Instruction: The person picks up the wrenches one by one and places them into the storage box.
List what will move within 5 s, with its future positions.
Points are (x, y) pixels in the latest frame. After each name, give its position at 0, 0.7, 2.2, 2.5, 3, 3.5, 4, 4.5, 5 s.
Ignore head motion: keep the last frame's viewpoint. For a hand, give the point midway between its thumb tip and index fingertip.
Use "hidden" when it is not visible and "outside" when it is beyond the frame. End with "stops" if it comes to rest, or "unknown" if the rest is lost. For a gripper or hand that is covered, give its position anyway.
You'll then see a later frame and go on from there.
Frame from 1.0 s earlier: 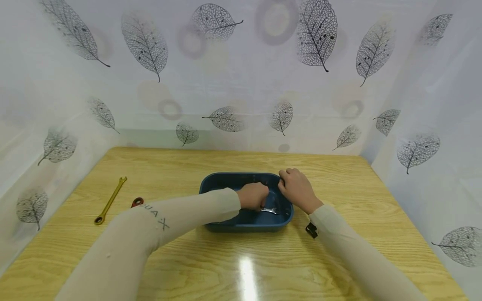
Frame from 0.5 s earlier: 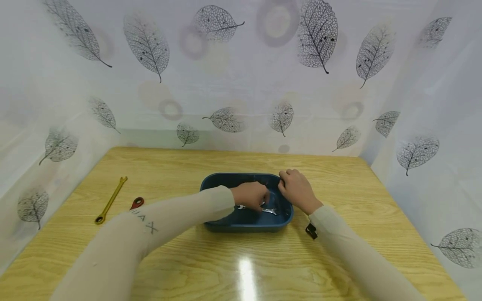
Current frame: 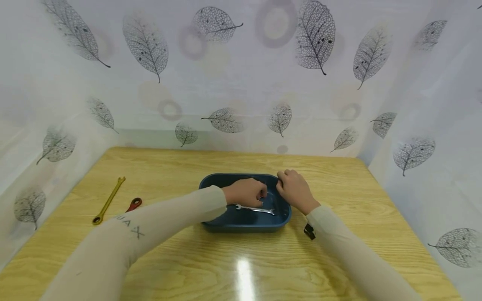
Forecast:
left hand: (264, 201) (265, 196) (216, 172) (196, 169) (170, 169) (147, 175) (139, 187) (136, 196) (130, 209)

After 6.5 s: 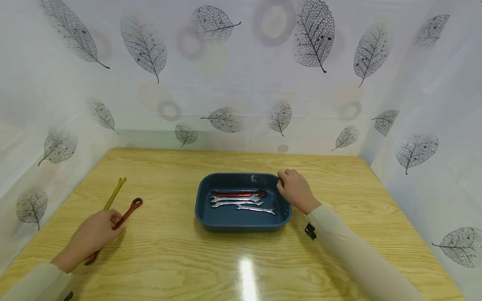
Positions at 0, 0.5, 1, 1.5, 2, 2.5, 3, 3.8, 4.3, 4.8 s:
left hand: (122, 225) (119, 228) (116, 231) (116, 233) (115, 232) (115, 232) (119, 228) stops

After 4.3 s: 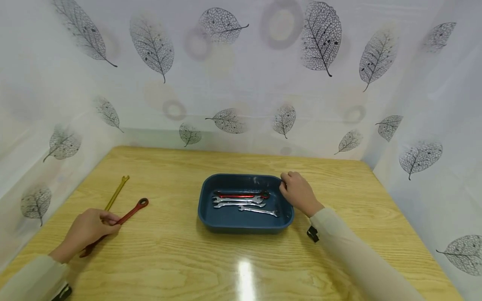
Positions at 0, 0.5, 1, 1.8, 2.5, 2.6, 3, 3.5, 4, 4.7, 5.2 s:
large red combination wrench: (115, 226) (115, 224) (119, 215) (146, 199) (166, 187) (170, 186) (189, 181) (211, 181) (228, 186) (240, 197) (245, 205)
left hand: (119, 227) (119, 224) (123, 217) (149, 200) (169, 188) (172, 187) (191, 183) (212, 183) (229, 188) (242, 200) (246, 208)

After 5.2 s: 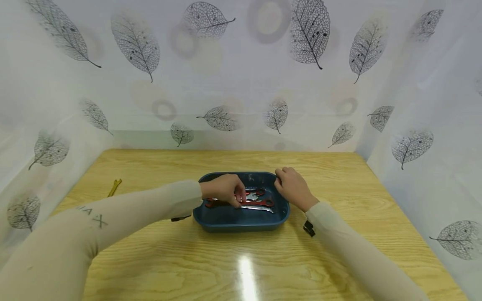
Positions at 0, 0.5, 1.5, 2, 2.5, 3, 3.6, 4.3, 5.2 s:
large red combination wrench: (239, 203) (242, 204) (246, 210) (245, 214) stops
left hand: (241, 206) (246, 206) (247, 213) (246, 215) (246, 217) (246, 218) (246, 218) (249, 212) (245, 191)

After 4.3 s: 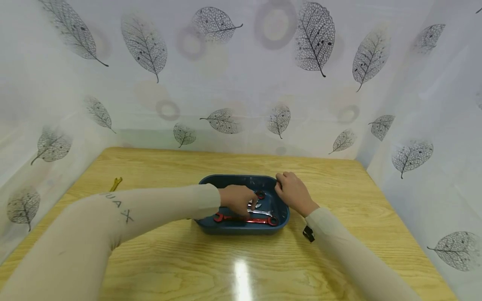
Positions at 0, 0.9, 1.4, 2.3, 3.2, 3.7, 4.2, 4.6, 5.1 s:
left hand: (249, 215) (247, 193) (236, 176) (171, 147) (126, 154) (113, 167) (109, 177) (109, 182) (108, 187)

